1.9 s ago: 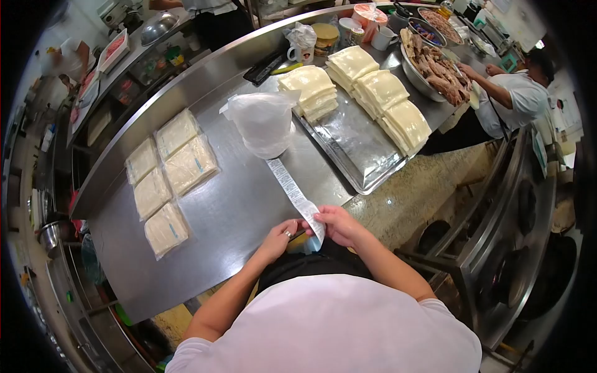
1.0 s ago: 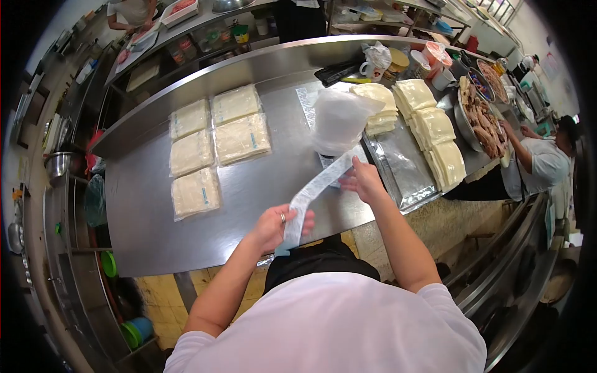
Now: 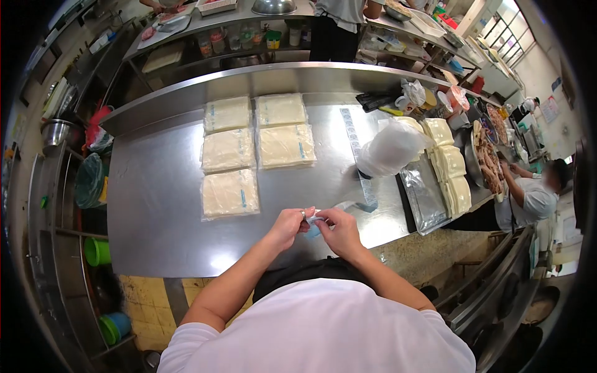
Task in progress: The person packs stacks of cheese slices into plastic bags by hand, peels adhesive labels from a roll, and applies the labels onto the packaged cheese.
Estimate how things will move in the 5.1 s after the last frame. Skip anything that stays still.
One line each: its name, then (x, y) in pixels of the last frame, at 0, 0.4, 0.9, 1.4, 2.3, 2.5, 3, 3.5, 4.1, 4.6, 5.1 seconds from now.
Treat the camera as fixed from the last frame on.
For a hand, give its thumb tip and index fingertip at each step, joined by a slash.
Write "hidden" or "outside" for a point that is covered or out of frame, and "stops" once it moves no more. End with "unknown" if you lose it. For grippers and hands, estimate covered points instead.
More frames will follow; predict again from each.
long strip of labels with blue backing: (347, 205) (356, 204) (333, 220) (363, 196) (363, 196) (362, 195) (344, 214) (343, 208) (361, 188) (357, 204) (330, 187)
small white printed label: hidden (311, 207) (289, 144) stops
small white printed label: hidden hidden hidden hidden hidden (301, 203) (294, 124) (285, 110) stops
small white printed label: hidden hidden hidden hidden hidden hidden hidden hidden hidden (288, 227) (227, 192)
left hand: (312, 208)/(315, 217) (292, 199)/(294, 208) (296, 203)/(297, 209) (296, 200)/(303, 203) (298, 199)/(303, 201) (298, 197)/(302, 198) (296, 199)/(297, 201) (299, 206)/(303, 197) (295, 203)/(300, 199) (289, 223)/(293, 216) (278, 231)/(280, 226)
right hand: (319, 222)/(319, 215) (299, 205)/(301, 203) (294, 138)/(302, 133) (306, 203)/(303, 192) (306, 202)/(306, 198) (306, 200)/(306, 196) (297, 120)/(300, 121) (295, 100)/(303, 94) (302, 210)/(299, 202) (292, 233)/(292, 230) (227, 192)/(231, 190)

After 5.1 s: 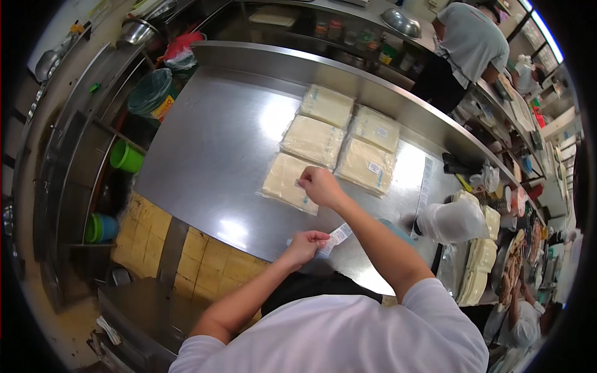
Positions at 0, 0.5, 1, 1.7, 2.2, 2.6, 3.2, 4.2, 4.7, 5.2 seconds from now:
long strip of labels with blue backing: (392, 228) (346, 238) (392, 235) (396, 228) (392, 224) (401, 228) (359, 222) (404, 238) (404, 237) (385, 236)
small white printed label: hidden hidden hidden hidden (349, 225) (343, 176) (315, 139) stops
small white printed label: hidden hidden hidden hidden hidden hidden hidden hidden (363, 226) (352, 129)
left hand: (326, 242)/(329, 238) (329, 246)/(332, 236) (349, 238)/(356, 236) (356, 237)/(361, 237) (349, 221)/(353, 220) (350, 219)/(354, 217) (352, 234)/(355, 222) (363, 232)/(371, 230) (360, 221)/(366, 226) (353, 247)/(352, 242)
right hand: (301, 183)/(304, 183) (324, 177)/(332, 172) (352, 252)/(355, 243) (361, 247)/(364, 246) (355, 231)/(356, 226) (345, 172)/(349, 173) (329, 131)/(339, 125) (375, 236)/(378, 230) (370, 229)/(373, 226) (355, 123)/(357, 124)

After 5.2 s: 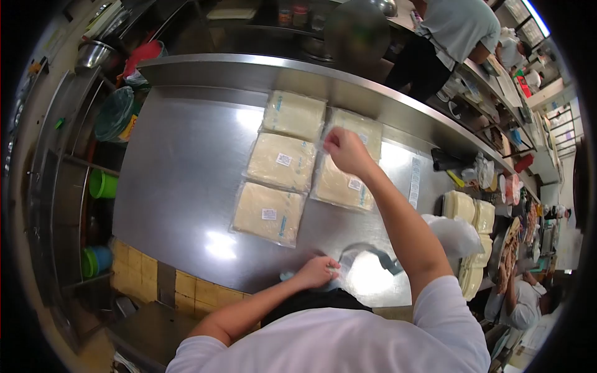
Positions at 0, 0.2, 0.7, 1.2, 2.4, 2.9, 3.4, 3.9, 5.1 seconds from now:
long strip of labels with blue backing: (373, 250) (365, 262) (371, 260) (397, 279) (405, 260) stops
small white printed label: (325, 148) (296, 117) stops
clear plastic bag: hidden hidden hidden (463, 259) (439, 302) (415, 298) (392, 282) (384, 264) (395, 274)
stack of cheese slices: (459, 205) (459, 205) (459, 205) (459, 205) (459, 205) (455, 210) (466, 196) (448, 285) (382, 261)
left hand: (338, 275)/(337, 268) (331, 274)/(329, 261) (332, 276)/(330, 263) (353, 309)/(361, 294) (429, 292)/(429, 292) (405, 289)/(401, 284) (384, 274)/(381, 267) (382, 257)/(377, 249) (404, 290)/(402, 282)
right hand: (327, 144)/(329, 144) (300, 115)/(301, 113) (345, 148)/(353, 137) (491, 262)/(497, 257) (447, 279)/(446, 276) (464, 232)/(469, 213) (485, 209)/(482, 203) (470, 308)/(470, 285) (391, 290)/(393, 271)

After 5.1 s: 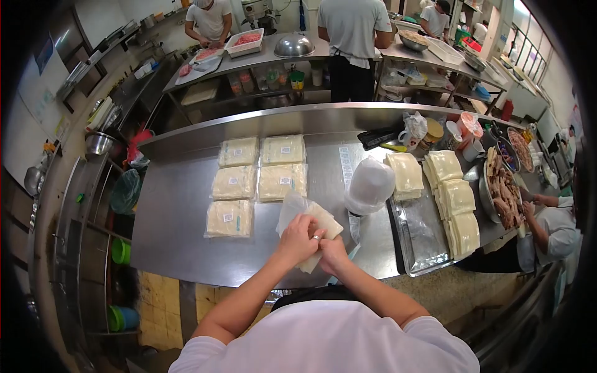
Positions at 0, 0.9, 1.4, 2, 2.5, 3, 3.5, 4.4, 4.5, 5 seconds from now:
clear plastic bag: (296, 214) (309, 219) (298, 230) (293, 237) (304, 241) (299, 242) (289, 247) (286, 243) (285, 243) (292, 248)
stack of cheese slices: (320, 228) (317, 227) (304, 232) (298, 240) (309, 239) (306, 237) (295, 242) (289, 235) stops
left hand: (319, 231)/(315, 224) (302, 248)/(299, 246) (306, 258)/(303, 255) (329, 252)/(331, 248) (285, 241)/(280, 243) (275, 244)/(267, 244) (315, 274)/(314, 272) (271, 246)/(273, 251) (280, 254)/(275, 250) (292, 267)/(288, 260)
right hand: (313, 238)/(312, 222) (323, 230)/(318, 217) (310, 228)/(306, 221) (310, 240)/(306, 235) (314, 238)/(310, 232) (312, 235)/(308, 230) (306, 244)/(303, 243) (295, 253)/(282, 236) (296, 269)/(286, 251) (326, 257)/(334, 257)

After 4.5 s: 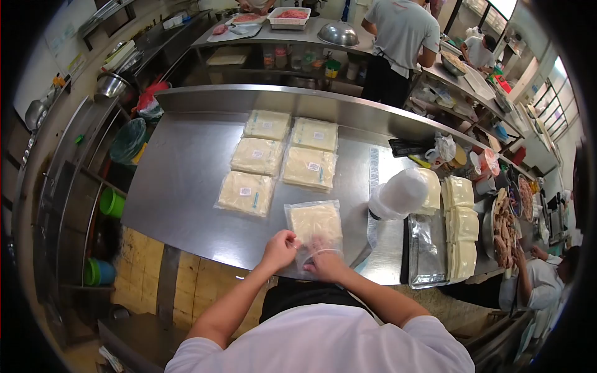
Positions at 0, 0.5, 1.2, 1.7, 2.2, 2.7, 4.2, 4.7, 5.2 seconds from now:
clear plastic bag: (314, 234) (317, 240) (317, 227) (313, 224) (302, 223) (270, 134) (269, 123) stops
stack of cheese slices: (314, 224) (317, 228) (322, 227) (314, 221) (300, 220) (267, 132) (269, 123) stops
clear plastic bag: (401, 194) (401, 194) (401, 194) (401, 194) (401, 194) (401, 194) (443, 222) (374, 266) (354, 272)
left hand: (300, 243)/(293, 237) (311, 259)/(307, 251) (302, 246)/(310, 246) (325, 248)/(320, 223) (291, 199)/(303, 208) (249, 127)/(250, 127) (398, 220)/(399, 215) (393, 250)/(393, 244) (369, 269)/(366, 258)
right hand: (312, 261)/(306, 240) (345, 254)/(350, 255) (344, 231)/(335, 231) (326, 227)/(331, 231) (305, 192)/(311, 194) (284, 127)/(285, 129) (496, 211)/(492, 213) (436, 222)/(441, 216) (421, 183)/(430, 174)

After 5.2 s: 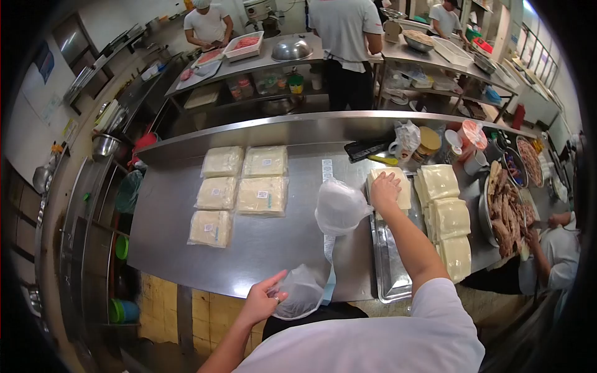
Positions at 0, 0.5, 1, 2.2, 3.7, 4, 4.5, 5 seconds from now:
clear plastic bag: (298, 293) (293, 299) (267, 266) (296, 250) (293, 251) (288, 253) (272, 260) (280, 262)
stack of cheese slices: (390, 188) (386, 189) (428, 201) (310, 267) (299, 254) (292, 254) (278, 254) (285, 261)
left hand: (289, 293)/(289, 281) (282, 293)/(281, 289) (254, 255)/(257, 254) (263, 274)/(262, 271) (277, 289)/(274, 287) (281, 294)/(279, 294) (285, 265)/(282, 259) (290, 286)/(290, 279)
right hand: (378, 186)/(388, 173) (382, 180)/(384, 177) (439, 211)/(436, 198) (305, 277)/(305, 263) (299, 262)/(299, 250) (290, 258)/(290, 253) (286, 264)/(283, 261) (284, 269)/(280, 267)

